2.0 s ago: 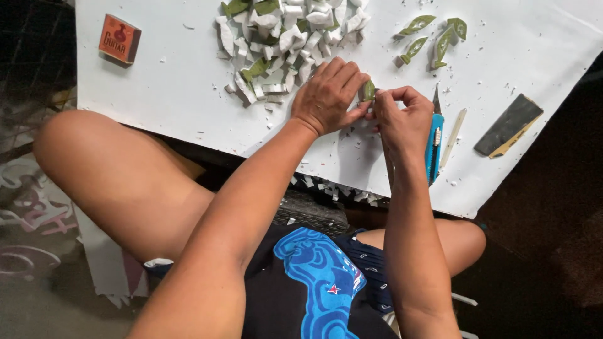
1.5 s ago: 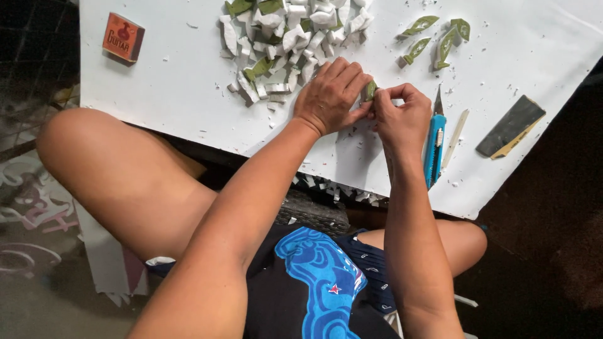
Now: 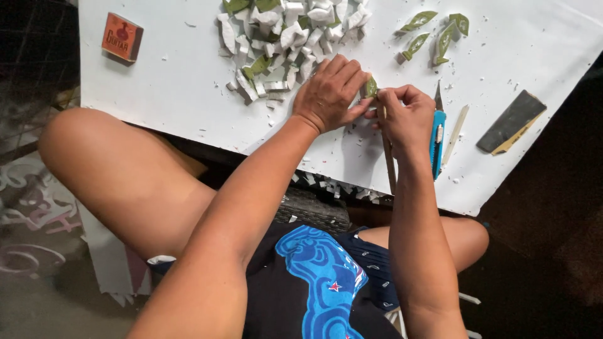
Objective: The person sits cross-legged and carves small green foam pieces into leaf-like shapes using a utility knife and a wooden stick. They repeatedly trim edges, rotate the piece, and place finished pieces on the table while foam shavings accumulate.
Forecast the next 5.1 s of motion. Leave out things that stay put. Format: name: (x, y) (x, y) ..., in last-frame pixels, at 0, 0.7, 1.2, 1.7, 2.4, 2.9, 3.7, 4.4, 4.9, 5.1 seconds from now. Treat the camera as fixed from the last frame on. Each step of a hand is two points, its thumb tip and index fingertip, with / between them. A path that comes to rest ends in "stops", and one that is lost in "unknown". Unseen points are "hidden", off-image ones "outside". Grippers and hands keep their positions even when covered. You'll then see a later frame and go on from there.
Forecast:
green and white foam leaf piece: (370, 87) (371, 86) (371, 86) (375, 73) (381, 90) (373, 91) (372, 94) (372, 97) (372, 92) (374, 92)
long thin brown stick tool: (387, 148) (388, 152) (385, 143) (380, 144) (389, 153) (389, 167) (386, 174) (386, 172) (391, 161) (391, 159)
left hand: (366, 94)/(364, 76) (370, 93)/(366, 75) (369, 89)/(370, 69) (370, 89)/(383, 48) (380, 91)/(387, 81) (371, 90)/(377, 81) (370, 93)/(376, 84) (369, 95)/(375, 86) (367, 90)/(375, 80) (366, 91)/(376, 78)
right hand: (383, 93)/(384, 100) (382, 91)/(383, 99) (390, 91)/(391, 99) (396, 98)/(394, 103) (397, 100)/(393, 107) (391, 102)/(387, 106) (385, 107)/(380, 110) (385, 109)/(380, 113) (396, 110)/(393, 114) (397, 108)/(394, 112)

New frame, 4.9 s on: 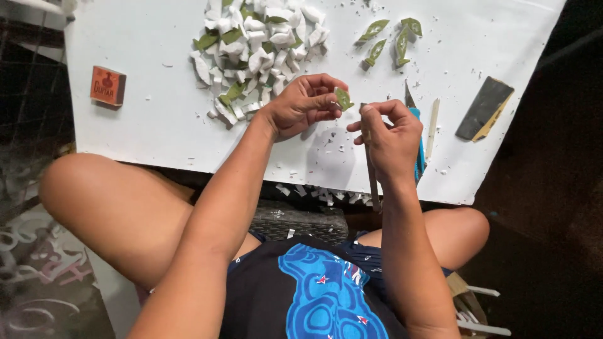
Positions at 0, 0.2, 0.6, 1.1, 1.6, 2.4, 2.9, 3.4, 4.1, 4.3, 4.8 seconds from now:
long thin brown stick tool: (370, 160) (370, 158) (368, 157) (364, 159) (361, 168) (361, 181) (361, 172) (363, 180) (362, 181) (361, 179) (360, 172)
left hand: (337, 97)/(345, 87) (337, 98)/(345, 85) (335, 106)/(340, 90) (342, 101)/(352, 80) (342, 111)/(345, 89) (341, 111)/(343, 88) (340, 106)/(344, 86) stops
right hand: (367, 112)/(364, 115) (367, 110)/(365, 113) (365, 101)/(363, 105) (361, 108)/(360, 115) (354, 107)/(352, 114) (352, 108)/(349, 115) (356, 106)/(351, 111) (354, 109)/(349, 112) (353, 108)/(349, 111) (354, 108)/(349, 111) (356, 111)/(352, 116)

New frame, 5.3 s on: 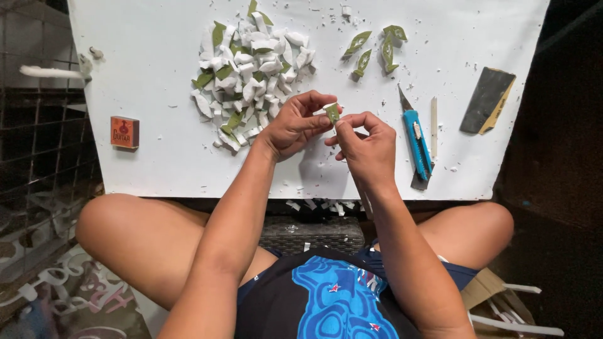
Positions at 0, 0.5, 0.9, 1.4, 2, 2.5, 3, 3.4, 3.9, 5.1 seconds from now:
long thin brown stick tool: (361, 191) hidden hidden hidden hidden hidden hidden hidden (354, 171) (358, 173)
left hand: (329, 120)/(333, 100) (329, 113)/(335, 99) (327, 109)/(335, 97) (326, 108)/(336, 95) (324, 113)/(334, 100) (326, 114)/(335, 101) (328, 115)/(336, 101) (327, 113)/(336, 98) (332, 121)/(333, 104) (338, 122)/(337, 107)
right hand: (340, 127)/(336, 130) (339, 119)/(337, 124) (350, 119)/(347, 123) (333, 129)/(332, 133) (342, 122)/(338, 124) (340, 121)/(336, 126) (339, 120)/(337, 125) (344, 122)/(342, 126) (347, 120)/(348, 126) (351, 117)/(351, 123)

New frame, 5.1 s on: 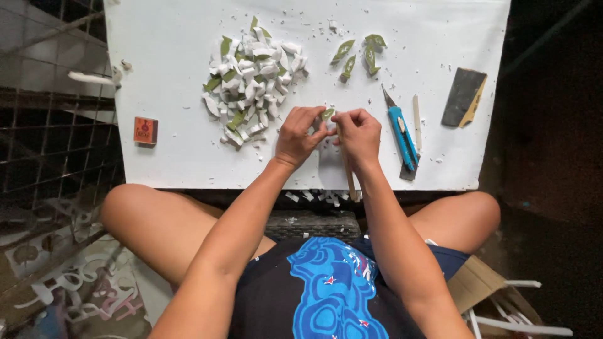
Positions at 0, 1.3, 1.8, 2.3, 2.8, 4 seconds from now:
long thin brown stick tool: (347, 165) (345, 156) (344, 155) (349, 159) (365, 166) (365, 167)
left hand: (327, 120)/(326, 106) (324, 121)/(321, 111) (325, 120)/(322, 110) (326, 120)/(322, 110) (323, 118)/(324, 107) (324, 117)/(322, 119)
right hand: (338, 115)/(339, 120) (332, 116)/(333, 120) (332, 114)/(331, 119) (331, 118)/(331, 122) (353, 128)/(353, 132) (354, 128)/(354, 133)

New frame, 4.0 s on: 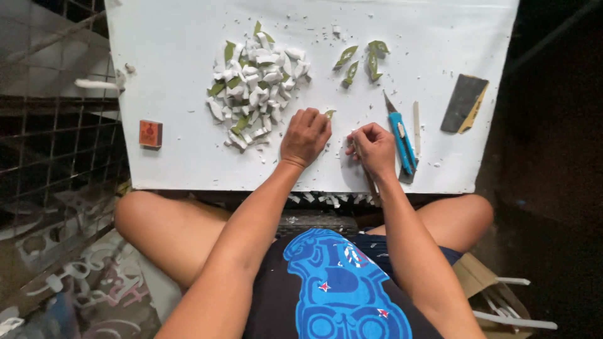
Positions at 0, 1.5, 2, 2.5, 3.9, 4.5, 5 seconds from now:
green and white foam leaf piece: (329, 114) (356, 86) stops
green and white foam leaf piece: hidden (238, 78) (277, 106) (318, 135) (329, 139) stops
long thin brown stick tool: (367, 171) (363, 169) (373, 174) (369, 180) hidden hidden (361, 210)
left hand: (327, 122)/(325, 124) (247, 89)/(240, 74) (244, 76)/(242, 62) (316, 136)/(317, 123) (322, 141)/(328, 120) stops
right hand: (356, 134)/(356, 138) (354, 132)/(353, 135) (361, 132)/(361, 137) (360, 140)/(360, 141) (340, 142)/(340, 149) stops

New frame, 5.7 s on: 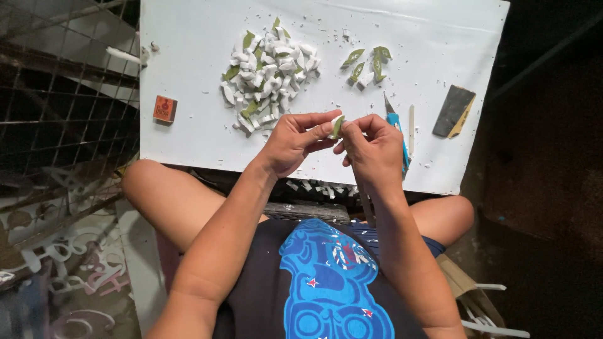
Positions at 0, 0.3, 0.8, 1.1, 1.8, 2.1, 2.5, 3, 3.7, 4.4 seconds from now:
long thin brown stick tool: (362, 188) (360, 185) (359, 186) (358, 182) (357, 187) (359, 187) (359, 184) (359, 188) (361, 192) (354, 178)

